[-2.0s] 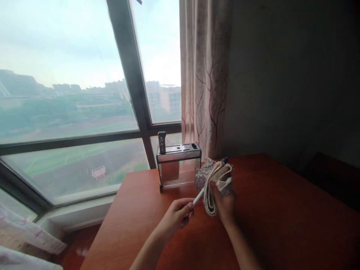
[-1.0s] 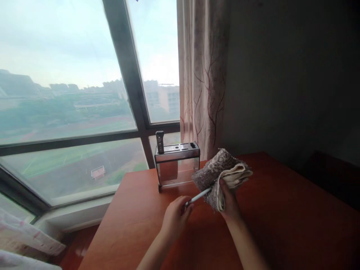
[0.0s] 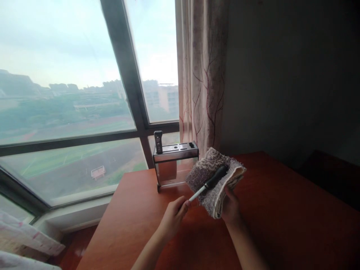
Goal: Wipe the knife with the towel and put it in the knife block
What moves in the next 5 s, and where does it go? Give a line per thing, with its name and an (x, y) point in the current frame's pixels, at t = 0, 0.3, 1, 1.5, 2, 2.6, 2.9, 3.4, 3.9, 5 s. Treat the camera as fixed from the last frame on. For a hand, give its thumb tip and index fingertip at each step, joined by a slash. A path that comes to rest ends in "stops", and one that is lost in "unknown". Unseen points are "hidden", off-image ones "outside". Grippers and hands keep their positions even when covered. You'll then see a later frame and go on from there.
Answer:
honing steel with black handle: (198, 194) (199, 198) (197, 196) (194, 196) (196, 195) (198, 197) (199, 199) (192, 193) (195, 196) (198, 202)
folded gray-brown towel: (216, 181) (218, 180) (215, 181) (211, 183) (212, 181) (214, 183) (212, 184) (208, 185) (211, 183) (209, 186)
left hand: (190, 202)/(189, 212) (193, 205)/(193, 214) (191, 202)/(189, 214) (191, 200)/(188, 213) (189, 202)/(191, 203) (192, 203)/(193, 214) (193, 204)/(194, 217) (184, 203)/(186, 195) (189, 204)/(190, 203) (193, 205)/(196, 218)
right hand: (224, 185)/(216, 181) (217, 182)/(217, 174) (213, 182)/(215, 174) (216, 187)/(208, 182) (213, 184)/(212, 177) (213, 187)/(212, 179) (211, 190)/(211, 180) (206, 184)/(209, 175) (208, 186)/(210, 177) (210, 187)/(208, 181)

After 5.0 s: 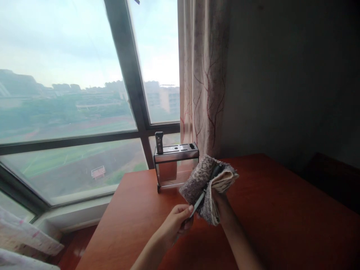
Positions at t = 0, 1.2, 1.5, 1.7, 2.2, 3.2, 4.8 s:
folded gray-brown towel: (209, 187) (216, 184) (216, 184) (216, 183) (217, 184) (222, 182) hidden
left hand: (193, 206)/(195, 219) (194, 207)/(198, 218) (194, 206)/(194, 213) (191, 204)/(189, 208) (192, 205)/(193, 218) (194, 204)/(196, 224) (188, 203)/(188, 208)
right hand: (211, 188)/(208, 182) (216, 186)/(213, 181) (214, 186)/(213, 179) (214, 185)/(214, 177) (215, 186)/(214, 178) (224, 183)/(219, 180) unknown

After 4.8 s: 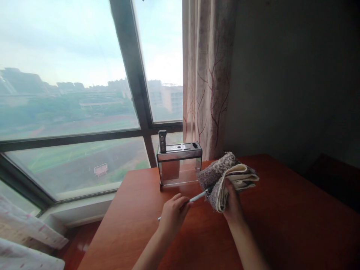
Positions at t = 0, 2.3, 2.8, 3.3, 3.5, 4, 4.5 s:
honing steel with black handle: (196, 198) (196, 204) (194, 202) (195, 203) (199, 207) (196, 202) (200, 209)
folded gray-brown towel: hidden (231, 180) (229, 180) (228, 181) (227, 181) (221, 182) (220, 184)
left hand: (191, 202)/(191, 206) (194, 206)/(191, 217) (194, 209)/(188, 209) (193, 203)/(192, 217) (196, 205)/(197, 218) (195, 206)/(195, 207) (198, 208)/(202, 223)

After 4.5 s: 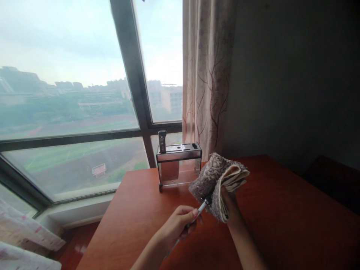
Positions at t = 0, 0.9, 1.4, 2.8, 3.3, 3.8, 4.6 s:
honing steel with black handle: (200, 210) (196, 201) (190, 199) (196, 203) (189, 198) (184, 193) (182, 187)
folded gray-brown towel: (219, 184) (221, 183) (225, 181) (212, 186) (204, 190) (207, 191) (192, 206)
left hand: (198, 209)/(201, 224) (192, 202)/(193, 214) (189, 202)/(189, 206) (196, 201)/(194, 212) (191, 200)/(190, 202) (185, 194)/(187, 194) (184, 191)/(183, 187)
right hand: (220, 187)/(219, 178) (220, 184)/(223, 174) (225, 180)/(226, 173) (214, 186)/(207, 184) (202, 189)/(204, 185) (207, 186)/(201, 181) (190, 208)/(186, 192)

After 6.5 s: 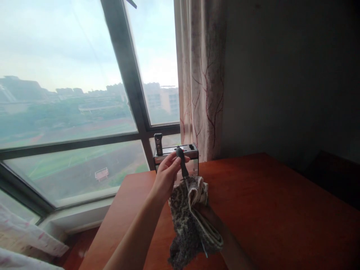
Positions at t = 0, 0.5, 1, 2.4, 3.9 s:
honing steel with black handle: (188, 186) (182, 161) (162, 121) (167, 119) (173, 129)
left hand: (181, 157)/(183, 152) (176, 132)/(171, 125) (159, 88)/(160, 79) (162, 93)/(162, 84) (173, 103)/(173, 99)

